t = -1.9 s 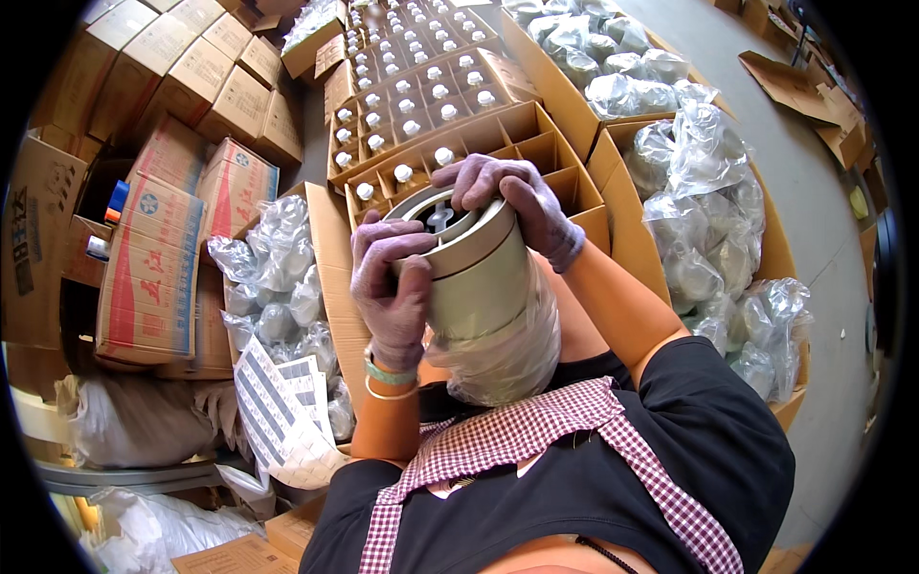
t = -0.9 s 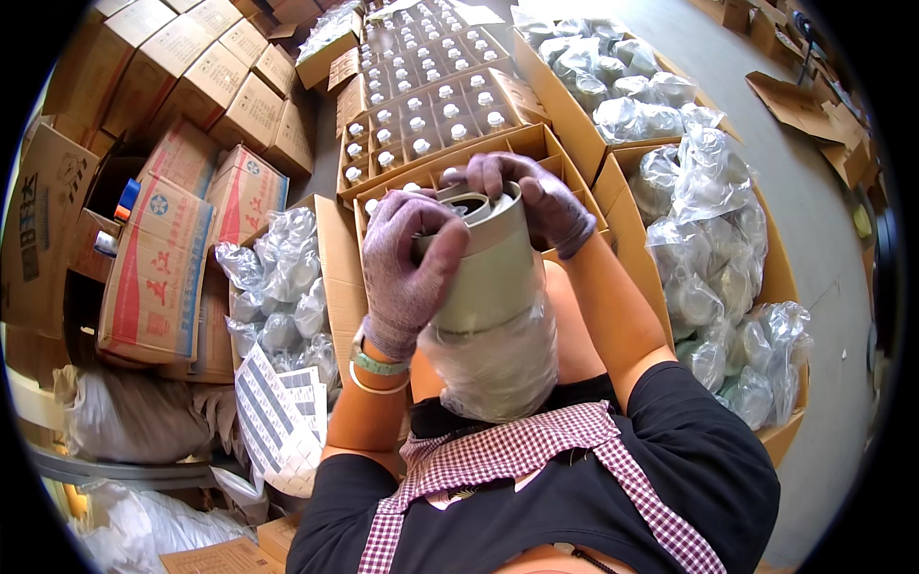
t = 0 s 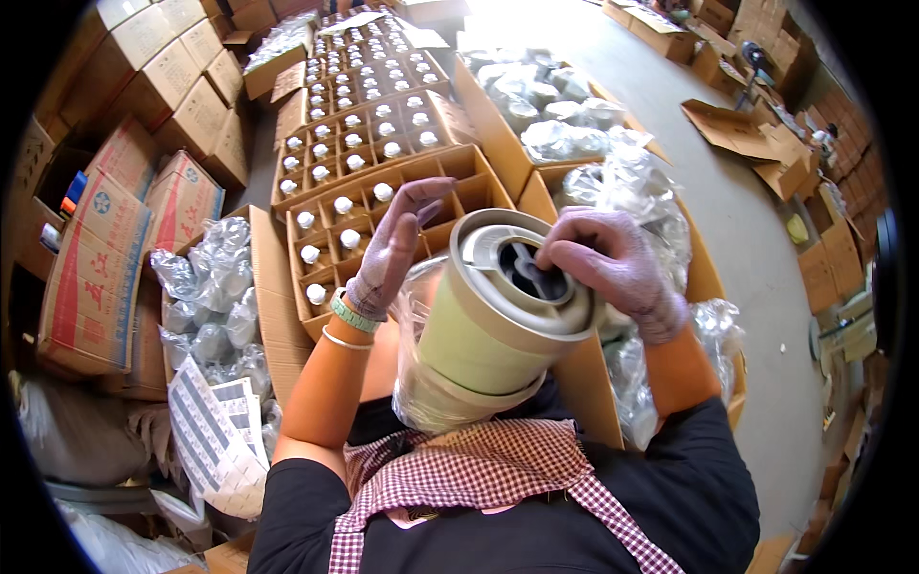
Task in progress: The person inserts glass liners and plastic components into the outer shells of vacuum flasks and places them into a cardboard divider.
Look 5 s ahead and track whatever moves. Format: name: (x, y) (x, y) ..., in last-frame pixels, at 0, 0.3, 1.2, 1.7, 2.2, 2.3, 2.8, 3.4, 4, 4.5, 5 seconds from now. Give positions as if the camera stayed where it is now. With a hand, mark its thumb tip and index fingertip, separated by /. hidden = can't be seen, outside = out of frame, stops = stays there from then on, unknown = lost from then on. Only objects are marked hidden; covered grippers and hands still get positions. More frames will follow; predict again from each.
green vacuum flask: (488, 323) (539, 376) (408, 382) (412, 348) (421, 442) (419, 512) (374, 428) (554, 280) (724, 255) (715, 259) (677, 286)
clear plastic bag: (448, 395) (453, 423) (425, 466) (440, 431) (379, 375) (384, 468) (353, 437) (535, 290) (720, 258) (709, 265) (677, 286)
left hand: (419, 228)/(448, 219) (494, 358)/(487, 337) (355, 444)/(310, 378) (430, 406)/(307, 345) (273, 467)/(178, 375) (298, 488)/(209, 371) (262, 454)/(253, 430) (369, 299)/(378, 261) (397, 302)/(409, 295) (315, 320)/(333, 311) (310, 319)/(327, 310)
right hand: (549, 259)/(544, 258) (617, 349)/(633, 340) (449, 316)/(437, 303) (453, 288)/(450, 279) (509, 322)/(503, 271) (420, 447)/(418, 428) (464, 395)/(472, 378) (624, 322)/(609, 299) (722, 290)/(728, 298) (710, 292)/(717, 296) (658, 303)/(660, 308)

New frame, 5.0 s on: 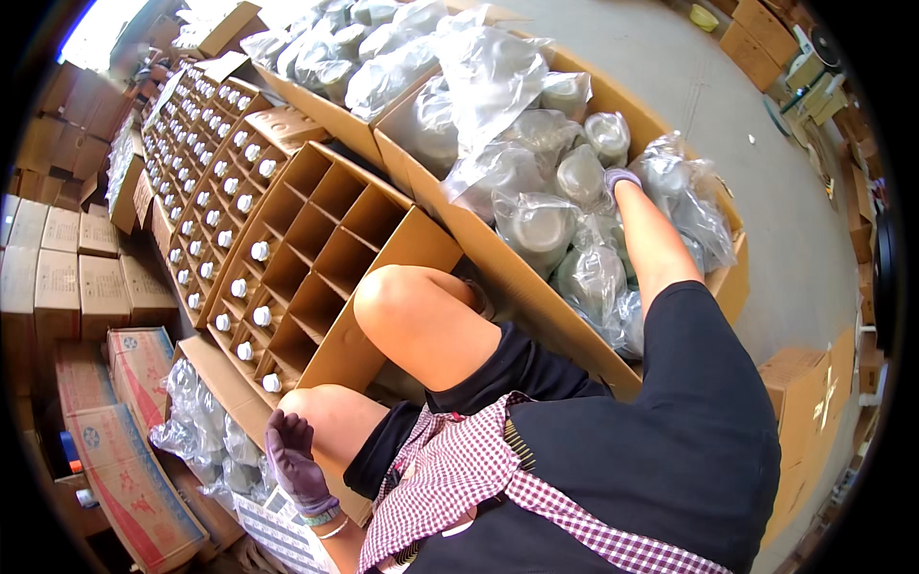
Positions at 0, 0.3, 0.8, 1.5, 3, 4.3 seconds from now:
pink vacuum flask shell: hidden hidden (500, 167) (493, 176) (314, 360) (307, 439)
grey threaded base cap: hidden hidden hidden hidden (170, 343) (237, 419)
clear plastic bag: hidden hidden (501, 170) (492, 183) (319, 372) (351, 482)
left hand: (266, 439)/(275, 417) (264, 433)/(275, 410) (265, 441)/(275, 416) (269, 446)/(277, 424) (312, 456)/(264, 388) (195, 452)/(213, 406)
right hand: (595, 169)/(600, 171) (590, 182)/(594, 190) (462, 224)/(451, 205) (529, 184)/(524, 184) (376, 333)/(327, 266) (289, 445)/(255, 419)

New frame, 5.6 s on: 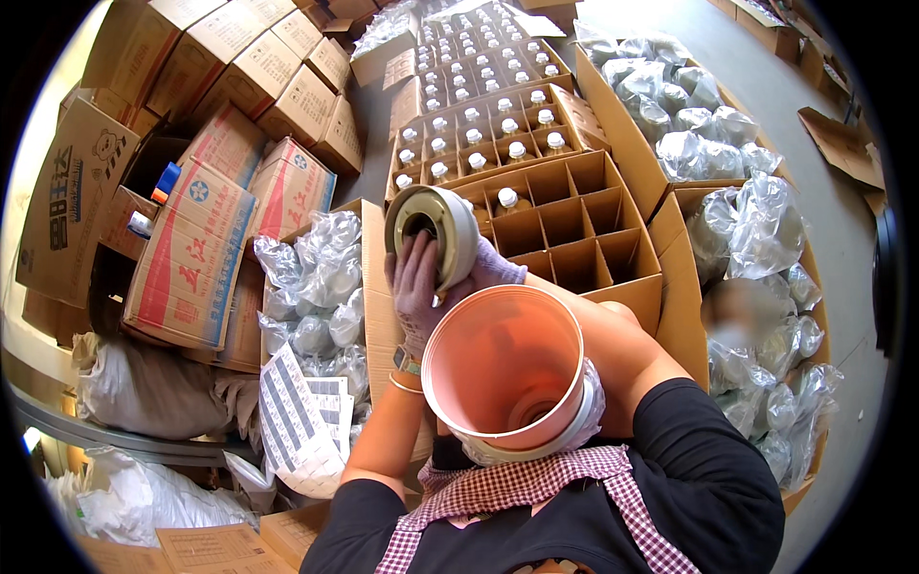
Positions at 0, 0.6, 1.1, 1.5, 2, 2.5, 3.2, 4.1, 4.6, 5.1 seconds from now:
grey threaded base cap: (431, 237) (434, 246) (435, 246) (433, 250) (422, 227) (360, 319) (228, 360) (379, 379) (393, 387) (381, 228)
silver glass liner: (428, 301) (428, 301) (428, 301) (428, 301) hidden hidden (372, 217) (506, 295) (515, 315) (516, 299)
clear plastic bag: (582, 416) (582, 416) (582, 416) (582, 416) (582, 416) (582, 416) (582, 416) (513, 427) (522, 435) (517, 430)
left hand: (453, 267)/(415, 235) (469, 287)/(409, 228) (446, 293)/(404, 237) (439, 291)/(409, 236) (432, 264)/(388, 233) (341, 336)/(353, 317) (232, 272)/(226, 220) (398, 330)/(429, 300) (419, 343)/(461, 324) (361, 267)/(342, 231)
right hand: (451, 203)/(420, 222) (429, 241)/(425, 222) (436, 223)/(422, 234) (429, 259)/(426, 234) (445, 232)/(429, 240) (432, 306)/(420, 294) (545, 317)/(483, 162) (411, 319)/(474, 267) (519, 337)/(525, 305) (482, 263)/(519, 251)

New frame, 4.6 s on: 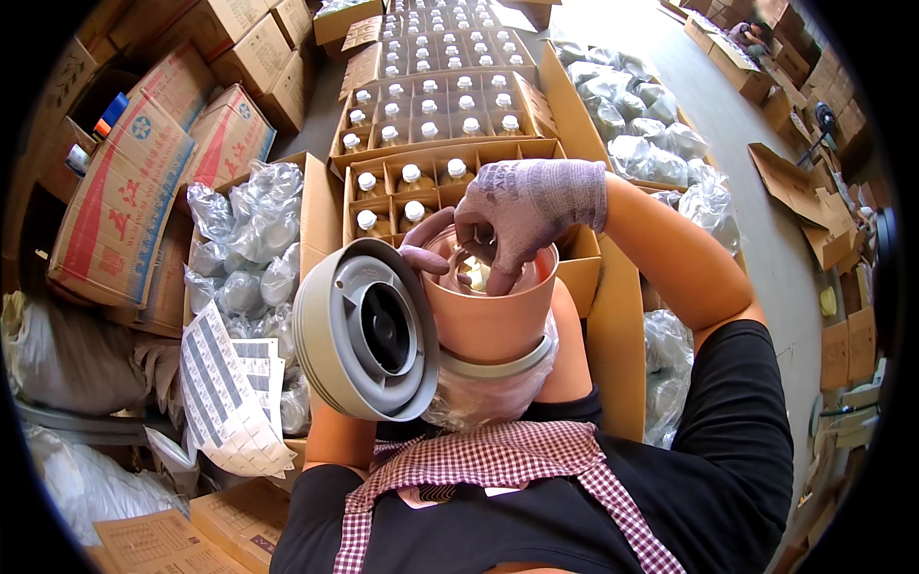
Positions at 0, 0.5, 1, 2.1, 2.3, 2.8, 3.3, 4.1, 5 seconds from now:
pink vacuum flask shell: (490, 323) (484, 313) (483, 319) (481, 308) (486, 319) (490, 336) (481, 323) (471, 299) (468, 313)
grey threaded base cap: (368, 330) (365, 161) (482, 226) (482, 228) (496, 238) (467, 223) (474, 235) (470, 208) (491, 205)
left hand: (403, 280)/(443, 266) (339, 198)/(318, 161) (448, 282)/(449, 210) (364, 202)/(414, 187) (431, 248)/(456, 247) (549, 255)/(528, 225) (376, 204)/(433, 229) (409, 170)/(435, 188) (412, 172)/(452, 173)
right hand: (492, 288)/(494, 260) (461, 211)/(490, 209) (535, 259)/(514, 207) (553, 226)/(524, 171) (505, 271)/(511, 239) (507, 184)/(503, 204) (489, 275)/(498, 242) (517, 157)/(489, 176) (430, 296)/(422, 232)

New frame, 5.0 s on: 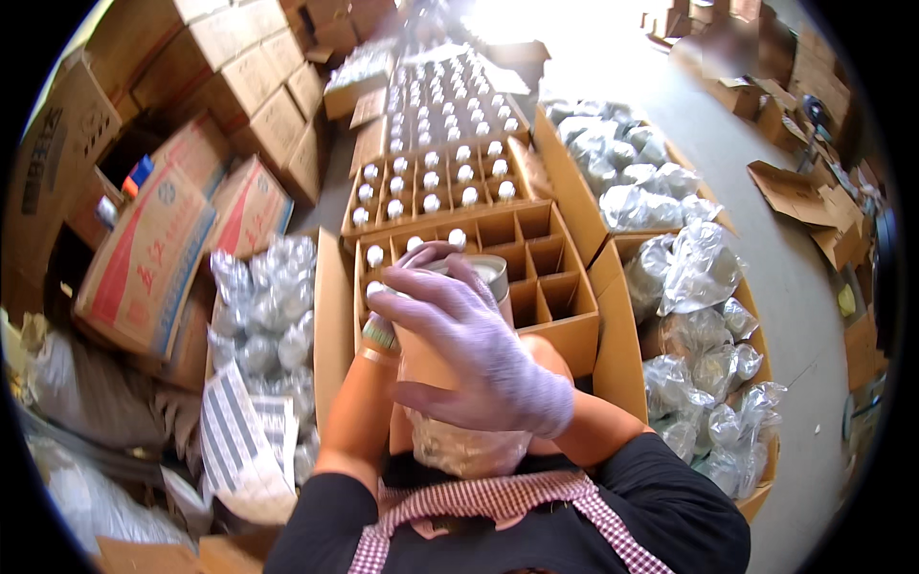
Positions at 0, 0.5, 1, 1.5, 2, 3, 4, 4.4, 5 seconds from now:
pink vacuum flask shell: (462, 376) (471, 347) (477, 340) (533, 441) (542, 442) (429, 412) (290, 421) (242, 462) (288, 418)
grey threaded base cap: (474, 277) (452, 275) (470, 267) (562, 401) (571, 389) (385, 339) (149, 413) hidden (161, 369)
clear plastic bag: (467, 445) (478, 418) (480, 411) (450, 466) (515, 510) hidden (381, 425) (353, 463) (409, 425)
grey cup lid: hidden hidden hidden hidden hidden hidden (456, 410) (483, 429) (513, 416)
left hand: (401, 252)/(437, 251) (382, 244)/(406, 253) (436, 249)/(440, 273) (510, 355)/(532, 332) (494, 480)/(477, 413) (397, 455)/(398, 413) (349, 436)/(281, 404) (302, 436)/(247, 394) (325, 406)/(275, 365)
right hand: (405, 361)/(393, 308) (482, 284)/(481, 252) (514, 254)/(503, 254) (582, 436)/(554, 397) (569, 397)/(592, 364) (424, 311)/(411, 268) (481, 454)/(479, 357) (506, 502)/(494, 381) (561, 445)/(513, 397)

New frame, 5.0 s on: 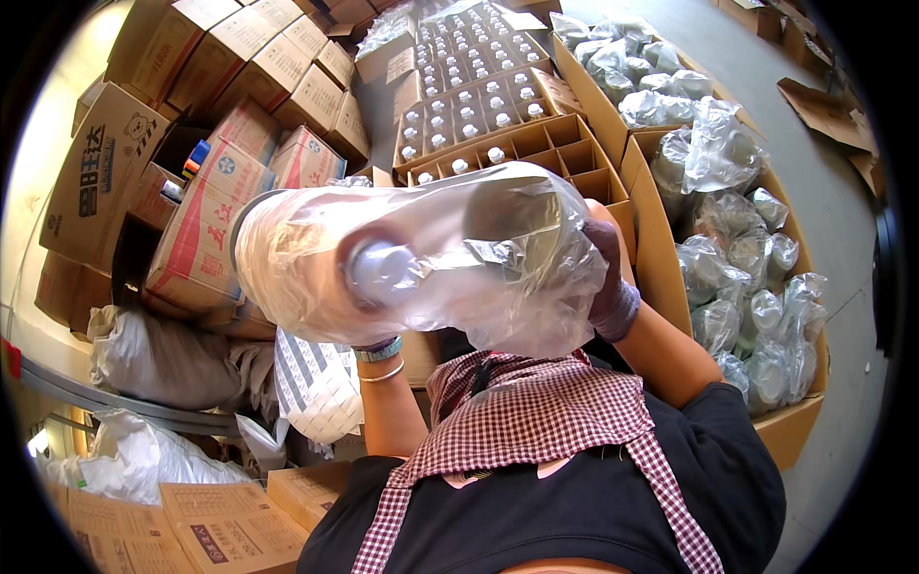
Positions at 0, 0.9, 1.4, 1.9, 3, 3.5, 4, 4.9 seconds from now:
pink vacuum flask shell: (345, 261) (356, 269) (374, 260) (372, 271) (487, 300) (491, 302) (442, 277) (444, 279)
grey threaded base cap: (244, 230) (269, 213) hidden hidden (400, 238) (418, 226) hidden hidden
clear plastic bag: (445, 261) (437, 281) (457, 299) (458, 307) (631, 344) (694, 387) (642, 380) (703, 324)
grey cup lid: (524, 230) (500, 277) (488, 284) (513, 320) (670, 349) (705, 387) (654, 364) (672, 316)
left hand: (379, 269)/(337, 243) (389, 285)/(355, 262) (391, 292)/(362, 268) (395, 292)/(372, 271) (451, 330)/(459, 329) (458, 331)/(462, 317) (464, 329)/(460, 302) (457, 324)/(455, 305)
right hand: (569, 250)/(525, 220) (543, 248)/(496, 238) (530, 349)/(517, 296) (565, 331)/(538, 314) (726, 347)/(732, 331) (760, 360)/(751, 339) (658, 389)/(645, 380) (784, 326)/(774, 312)

